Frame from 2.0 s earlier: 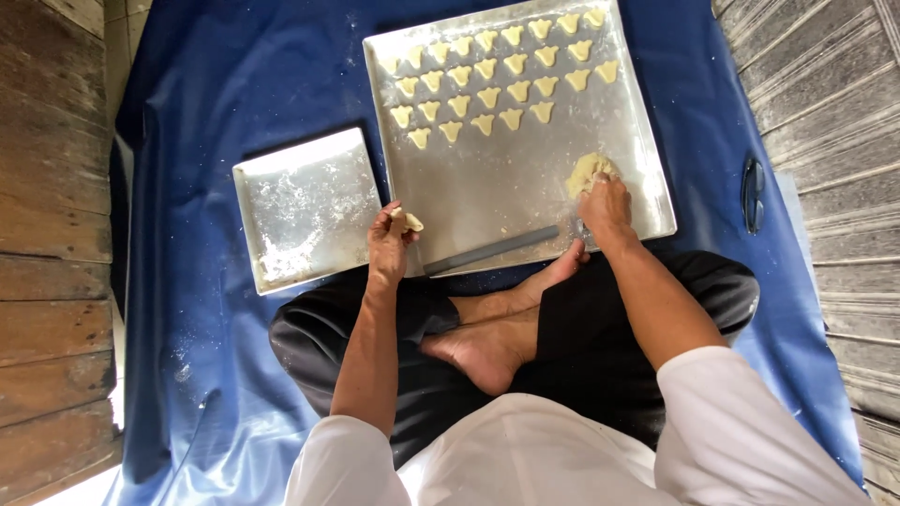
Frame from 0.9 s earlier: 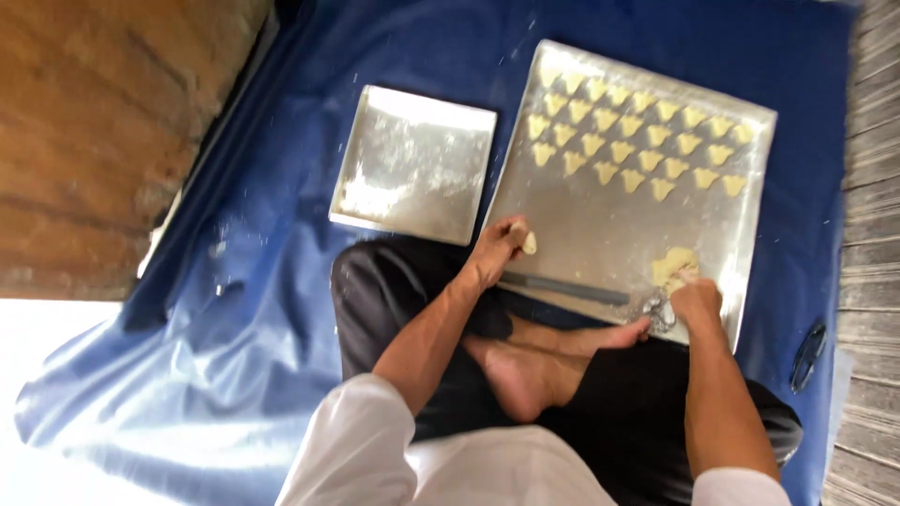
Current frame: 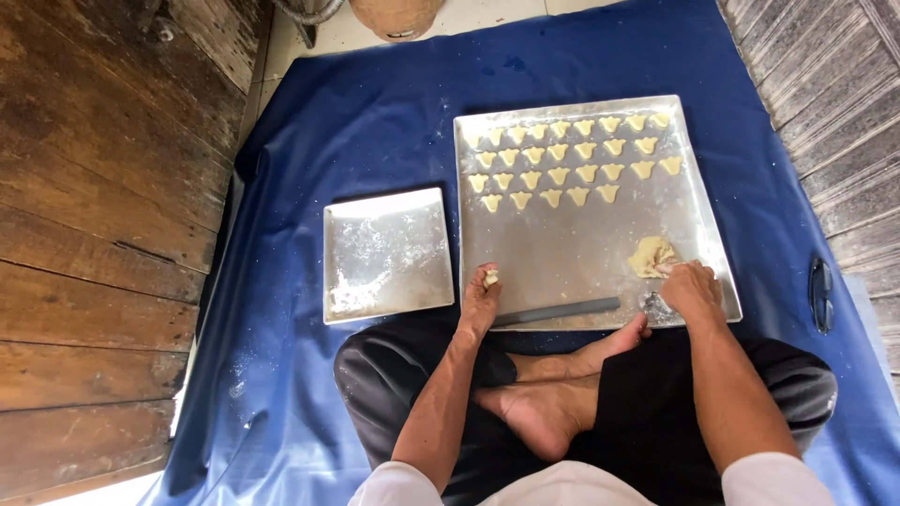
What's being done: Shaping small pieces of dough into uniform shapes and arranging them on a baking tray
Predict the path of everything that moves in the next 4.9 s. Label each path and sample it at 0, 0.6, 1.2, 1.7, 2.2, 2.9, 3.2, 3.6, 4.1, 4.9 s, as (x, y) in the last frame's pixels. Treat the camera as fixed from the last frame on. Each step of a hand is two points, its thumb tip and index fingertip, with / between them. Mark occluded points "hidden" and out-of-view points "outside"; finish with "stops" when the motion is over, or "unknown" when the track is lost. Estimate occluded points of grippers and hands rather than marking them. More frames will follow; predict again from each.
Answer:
small piece of dough: (491, 278) (509, 273) (504, 274) (509, 267) (511, 261) (502, 263) (510, 258) (510, 265) (527, 269) (537, 267)
left hand: (498, 279)/(498, 264) (515, 274)/(501, 257) (483, 261)/(503, 251) (503, 263)/(507, 261) (498, 262)/(504, 255) (497, 261)/(499, 255) (502, 261)/(504, 251) (498, 256)/(506, 263) (470, 269)/(471, 264) (319, 290)/(312, 295)
right hand: (673, 277)/(671, 275) (520, 279)/(514, 264) (510, 275)/(509, 263) (510, 271)/(517, 247) (505, 270)/(513, 248) (503, 262)/(505, 247) (506, 268)/(506, 244) (518, 256)/(520, 255) (528, 275)/(533, 264) (537, 271)/(538, 262)

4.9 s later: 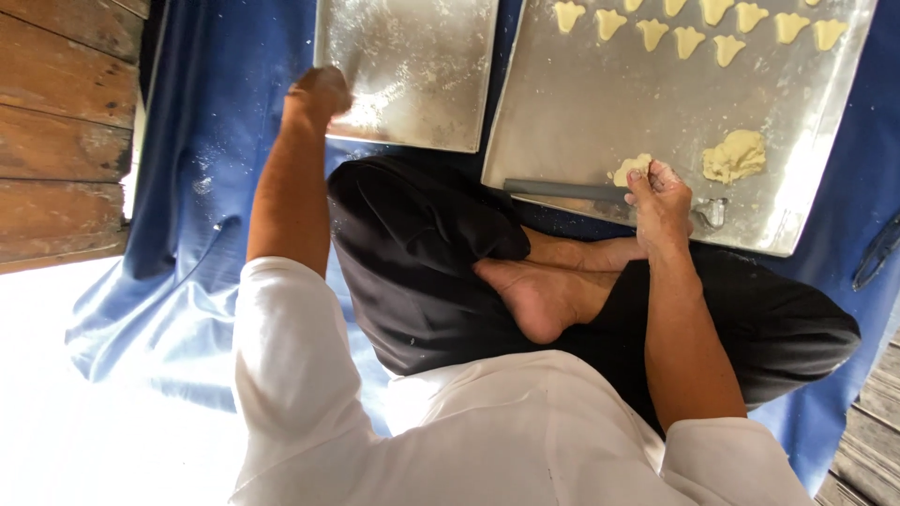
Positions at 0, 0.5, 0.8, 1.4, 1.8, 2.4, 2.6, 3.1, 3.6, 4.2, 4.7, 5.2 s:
small piece of dough: (631, 169) (626, 166) (637, 168) (653, 171) (653, 170) (645, 161) (644, 159) (660, 163) (661, 161) (606, 178) (565, 142) (601, 169)
left hand: (341, 102)/(331, 104) (376, 112)/(372, 112) (469, 82)/(468, 78) (585, 155)/(592, 115) (503, 136)/(505, 111) (325, 104)/(320, 103) (338, 103)/(328, 103) (412, 97)/(410, 107) (574, 177)/(583, 140) (607, 174)/(605, 159) (553, 132)/(550, 138) (588, 166)/(593, 159)
right hand: (632, 175)/(634, 163) (628, 173)/(629, 162) (640, 173)/(646, 160) (654, 178)/(659, 165) (651, 174)/(662, 164) (645, 162)/(656, 151) (643, 163)/(655, 151) (658, 170)/(665, 154) (662, 165)/(672, 155) (616, 178)/(622, 167) (635, 188)/(637, 191) (596, 180)/(617, 162)

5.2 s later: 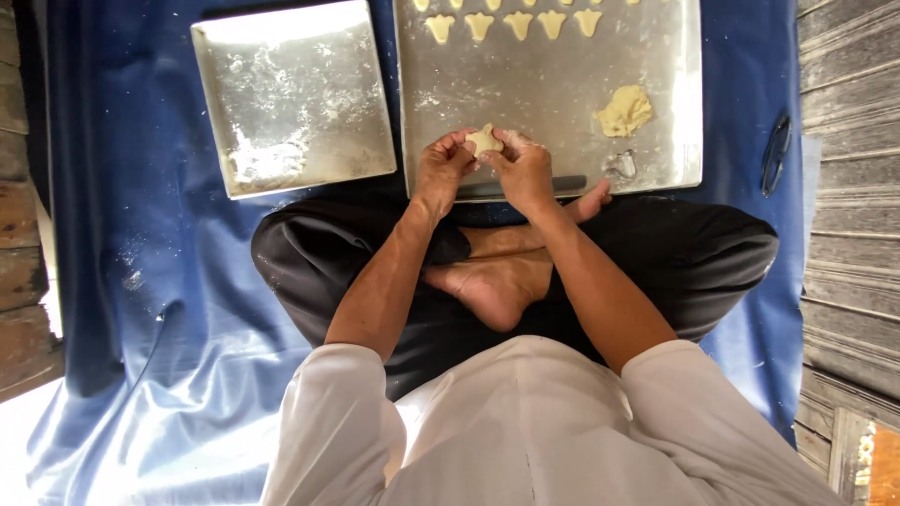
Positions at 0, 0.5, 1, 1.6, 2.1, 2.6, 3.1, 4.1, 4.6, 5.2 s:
left hand: (472, 142)/(474, 134) (470, 136)/(478, 136) (472, 139)/(477, 140) (471, 135)/(472, 137) (480, 141)/(481, 145) (477, 136)/(485, 140) (476, 134)/(476, 127) (475, 134)/(480, 128) (491, 145)/(487, 139) (480, 137)/(479, 136)
right hand: (481, 152)/(494, 131) (488, 149)/(498, 137) (486, 154)/(487, 142) (483, 157)/(488, 135) (490, 145)/(497, 135) (482, 159)/(492, 131) (498, 147)/(504, 121) (492, 147)/(501, 124) (503, 142)/(512, 118) (502, 131)/(509, 121)

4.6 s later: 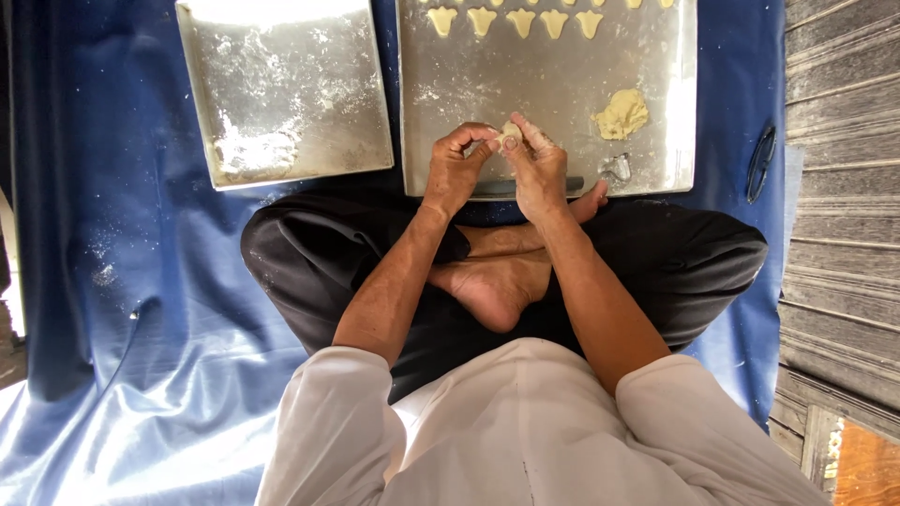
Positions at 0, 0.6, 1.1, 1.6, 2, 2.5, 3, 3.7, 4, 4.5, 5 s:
small piece of dough: (509, 136) (500, 125) (495, 143) (498, 130) (489, 133) (496, 136) (487, 132) stops
gray rolling pin: (512, 186) (512, 186) (512, 186) (512, 186) (512, 186) (512, 186) (512, 186) (503, 178) (499, 168) (492, 139) (490, 125)
left hand: (500, 141)/(498, 135) (490, 132)/(489, 131) (479, 130)/(495, 143) (481, 135)/(489, 135) (490, 138)/(488, 126) (499, 143)/(495, 149) (495, 133)/(488, 128) (473, 172)/(471, 155) (470, 174)/(462, 168) (468, 129)/(454, 108) (460, 94)/(456, 56)
right hand: (511, 139)/(521, 115) (511, 127)/(517, 117) (508, 144)/(502, 108) (517, 126)/(510, 120) (497, 140)/(499, 133) (502, 139)/(507, 127) (494, 141)/(497, 128) (517, 157)/(515, 153) (524, 176)/(528, 167) (518, 129)/(516, 103) (519, 99)/(520, 64)

